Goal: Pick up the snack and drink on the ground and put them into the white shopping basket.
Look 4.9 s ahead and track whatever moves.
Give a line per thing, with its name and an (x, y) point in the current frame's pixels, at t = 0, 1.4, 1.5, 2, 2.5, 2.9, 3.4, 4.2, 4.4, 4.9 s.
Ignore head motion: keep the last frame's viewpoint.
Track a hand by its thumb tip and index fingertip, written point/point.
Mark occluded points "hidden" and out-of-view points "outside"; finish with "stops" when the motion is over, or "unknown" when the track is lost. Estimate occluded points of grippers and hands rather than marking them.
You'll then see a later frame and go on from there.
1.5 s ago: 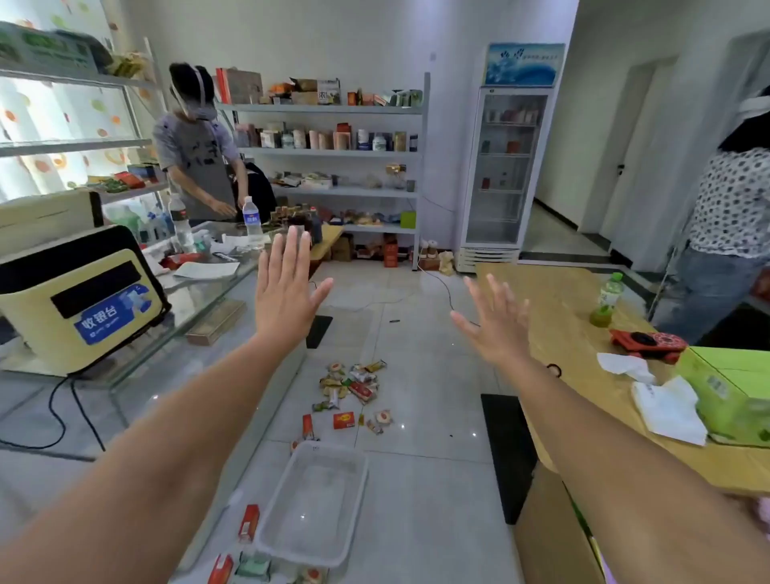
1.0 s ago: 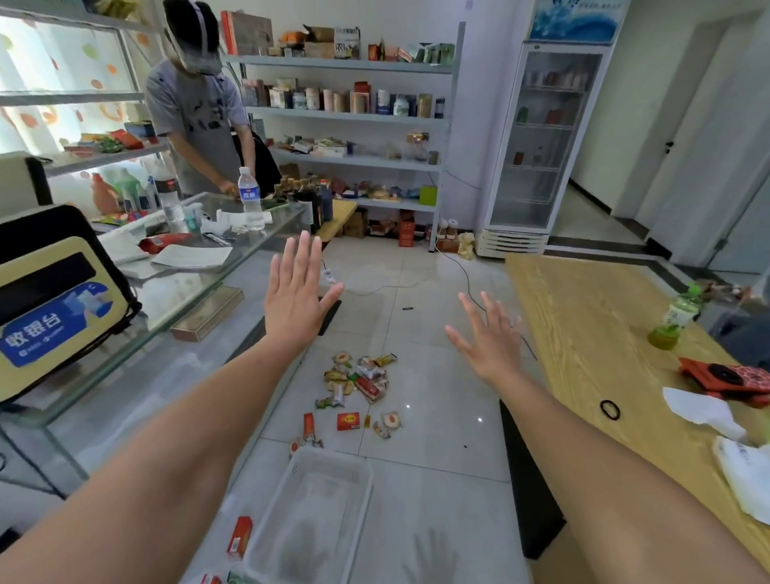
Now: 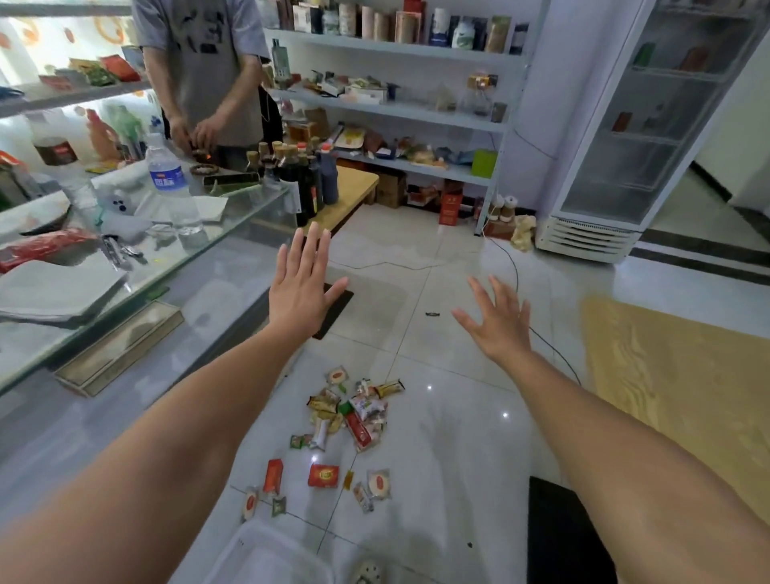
white printed snack bag: (362, 407) (362, 407) (362, 407) (362, 407) (356, 407) (345, 420) (332, 432) (283, 582) outside outside
white and orange snack packet: hidden (376, 401) (376, 401) (376, 401) (376, 401) (377, 402) (343, 388) (281, 505) (283, 566) (283, 566)
left hand: (346, 275)/(322, 229) (300, 313)/(274, 311) (306, 341)/(282, 344) (352, 395)/(329, 402) (359, 407)/(351, 412) (351, 415)/(344, 426) (338, 424)/(334, 427) (290, 572)/(291, 579) outside (335, 449)/(310, 451)
right hand: (456, 308)/(472, 277) (348, 291)/(327, 286) (347, 318)/(331, 317) (367, 388)/(342, 392) (371, 402)/(349, 399) (377, 403)/(362, 401) (341, 386)/(340, 386) (279, 491)/(283, 495) (282, 491)/(281, 493) (350, 403)/(357, 404)

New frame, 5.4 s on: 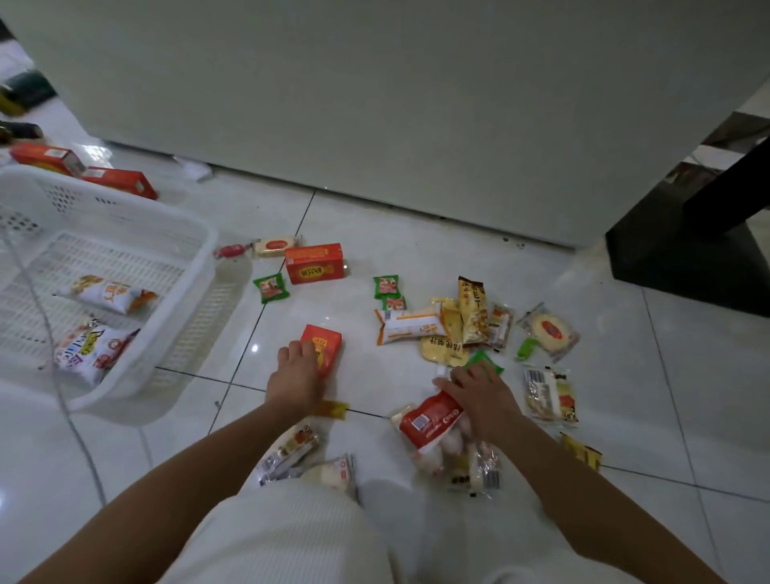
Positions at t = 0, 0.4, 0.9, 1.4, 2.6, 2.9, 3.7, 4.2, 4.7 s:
small red carton: (320, 349) (320, 359) (330, 374) (224, 300) (109, 341) hidden hidden hidden hidden
red multipack of small drink bottles: (436, 427) (441, 433) (454, 422) (375, 310) (138, 296) stops
white and orange snack packet: (410, 324) (410, 324) (410, 324) (410, 324) (410, 324) (410, 324) (419, 339) (394, 342) outside
yellow and brown snack packet: (580, 454) (580, 454) (580, 454) (580, 454) (580, 454) (580, 454) (558, 450) (528, 392) (558, 3)
left hand: (323, 379)/(309, 345) (326, 392)/(288, 361) (332, 389)/(307, 372) (202, 281)/(211, 303) (324, 293)/(290, 252) (401, 361)/(388, 306) (408, 349)/(401, 307) (403, 352)/(381, 342) outside
right hand: (471, 441)/(446, 395) (472, 434)/(447, 375) (463, 454)/(470, 397) (344, 308)/(361, 309) (438, 316)/(438, 311) (550, 396)/(568, 390) (535, 440)/(567, 453) (499, 374)/(527, 381) outside/(545, 39)

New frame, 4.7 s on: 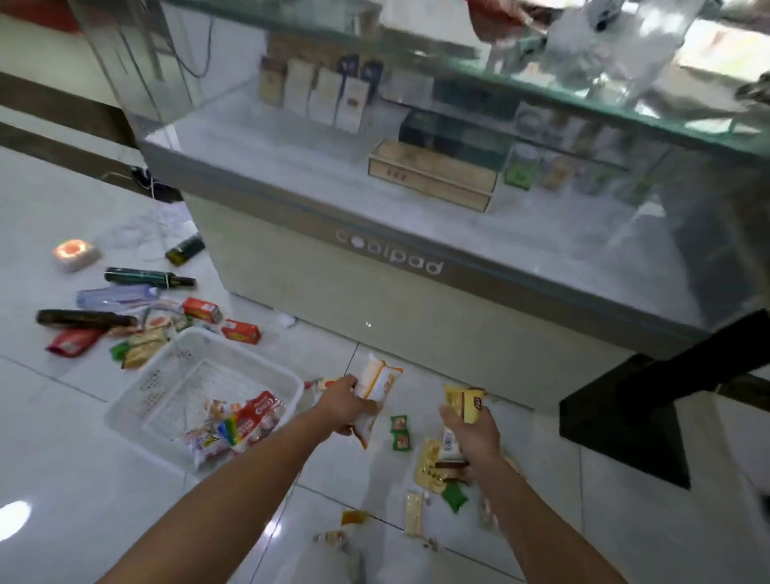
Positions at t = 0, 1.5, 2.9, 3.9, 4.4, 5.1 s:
white and orange snack packet: (373, 395) outside (178, 395) (174, 380) stops
yellow and brown snack packet: (458, 421) outside (162, 409) stops
dark olive oil bottle: (84, 318) (84, 318) (84, 318) (81, 317) (87, 324) (114, 308)
yellow and brown snack packet: (142, 353) (142, 353) (142, 353) (142, 353) (127, 360) (189, 363)
left hand: (386, 406)/(366, 394) outside (176, 370)/(190, 361) (81, 335)/(99, 305) (84, 332)/(97, 314) (108, 319)/(116, 301)
right hand: (440, 404)/(462, 411) outside/(27, 248) (184, 389)/(206, 403) (135, 354)/(132, 331) (111, 364)/(131, 353) (164, 352)/(179, 368)

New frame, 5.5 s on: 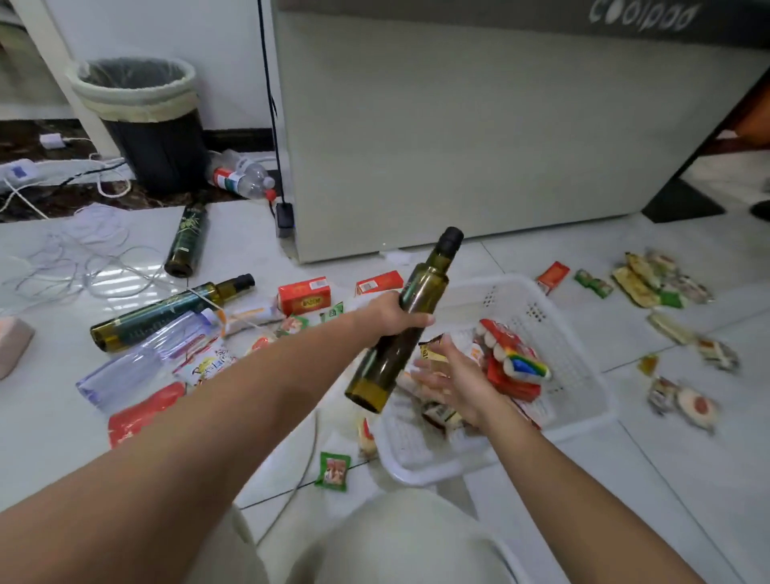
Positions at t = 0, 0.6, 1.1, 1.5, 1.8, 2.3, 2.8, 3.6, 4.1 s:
dark olive oil bottle: (405, 321) (458, 383) (464, 375) stops
red snack pouch: (144, 413) (144, 413) (144, 413) (132, 432) (157, 414) (237, 350) (428, 352) (393, 361) (393, 361)
clear plastic water bottle: (147, 359) (147, 359) (147, 359) (147, 359) (147, 359) (147, 359) (147, 359) (170, 377) (203, 398)
white printed snack bag: (202, 360) (202, 360) (202, 360) (202, 360) (202, 360) (202, 360) (202, 360) (221, 369) (243, 420)
left hand: (435, 320)/(415, 310) (358, 278)/(352, 293) (183, 430)/(146, 378) (180, 435)/(134, 445) (194, 426)/(191, 418) (240, 357)/(248, 367) (240, 381)/(215, 337) (176, 396)/(156, 387) (212, 414)/(198, 415)
right hand: (440, 333)/(422, 349) (440, 386)/(450, 394) (281, 343)/(289, 319) (205, 425)/(221, 416) (192, 435)/(206, 430) (266, 367)/(273, 357) (445, 340)/(478, 337) (215, 372)/(263, 366) (218, 426)/(249, 399)

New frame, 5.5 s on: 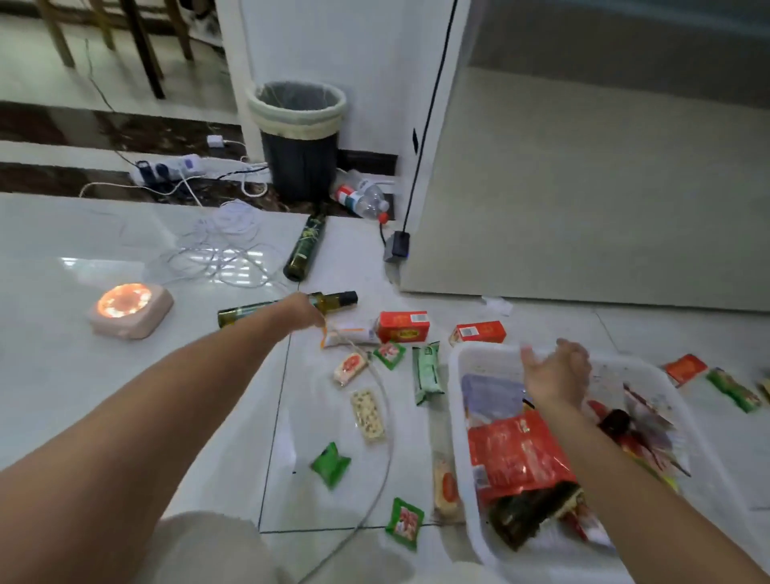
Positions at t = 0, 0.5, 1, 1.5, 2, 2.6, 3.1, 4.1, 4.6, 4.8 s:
olive oil bottle with green label: (283, 309) (283, 309) (289, 315) (247, 361) (201, 427) (367, 328) (551, 411) (521, 391) stops
small red carton: (403, 326) (403, 326) (393, 324) (390, 342) (375, 359) (573, 372) (697, 501) hidden hidden hidden
small red carton: (478, 334) (478, 334) (478, 334) (478, 334) (478, 334) (478, 334) (478, 334) (478, 334) (463, 335) (460, 333)
left hand: (324, 324)/(311, 316) (234, 347)/(214, 298) (257, 344)/(245, 309) (235, 408)/(229, 382) (212, 453)/(193, 439) (362, 355)/(357, 341) (521, 420)/(519, 395) (348, 351)/(357, 304) (329, 345)/(334, 328) (332, 343)/(330, 329)
right hand: (526, 347)/(561, 345) (400, 320)/(418, 307) (392, 337)/(396, 304) (396, 344)/(399, 332) (367, 363)/(384, 362) (564, 369)/(582, 386) (679, 494)/(731, 537) (452, 340)/(457, 303) (466, 341)/(478, 332) (461, 342)/(473, 331)

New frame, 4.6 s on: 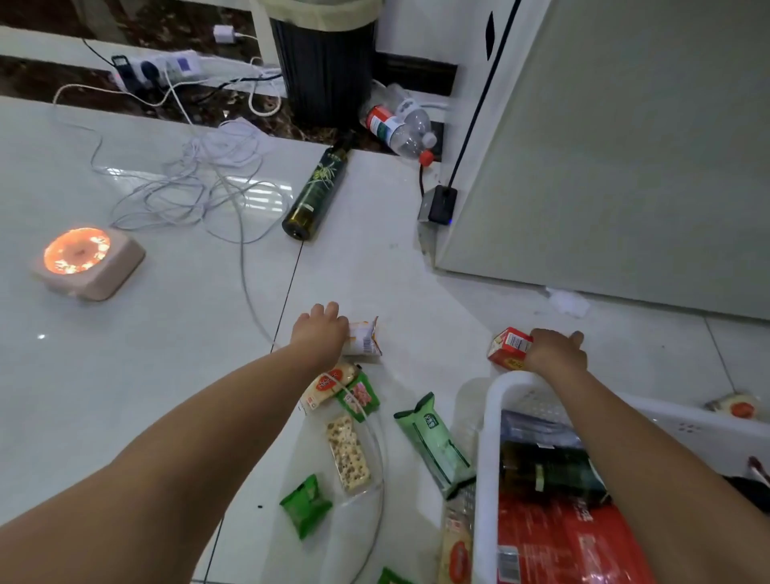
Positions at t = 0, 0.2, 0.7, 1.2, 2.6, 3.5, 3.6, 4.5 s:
white and orange snack packet: (356, 337) (361, 329) (549, 383) outside hidden (525, 579) stops
small red carton: (515, 348) (511, 345) (707, 366) outside outside stops
rice cracker packet with red label: (327, 385) (327, 385) (327, 385) (327, 385) (330, 385) (542, 354) (612, 425) (544, 542)
light green snack packet: (436, 444) (436, 444) (436, 444) (436, 444) (418, 437) outside outside outside
left hand: (329, 341)/(339, 317) (332, 339)/(333, 319) (540, 406)/(518, 369) (545, 573)/(589, 558) (334, 406)/(308, 383) (512, 368)/(487, 333) (576, 432)/(559, 388) (351, 440)/(353, 371)
right hand: (518, 357)/(536, 343) (510, 357)/(530, 342) (687, 369)/(718, 357) outside (414, 454)/(439, 428) outside outside (526, 403)/(567, 364)

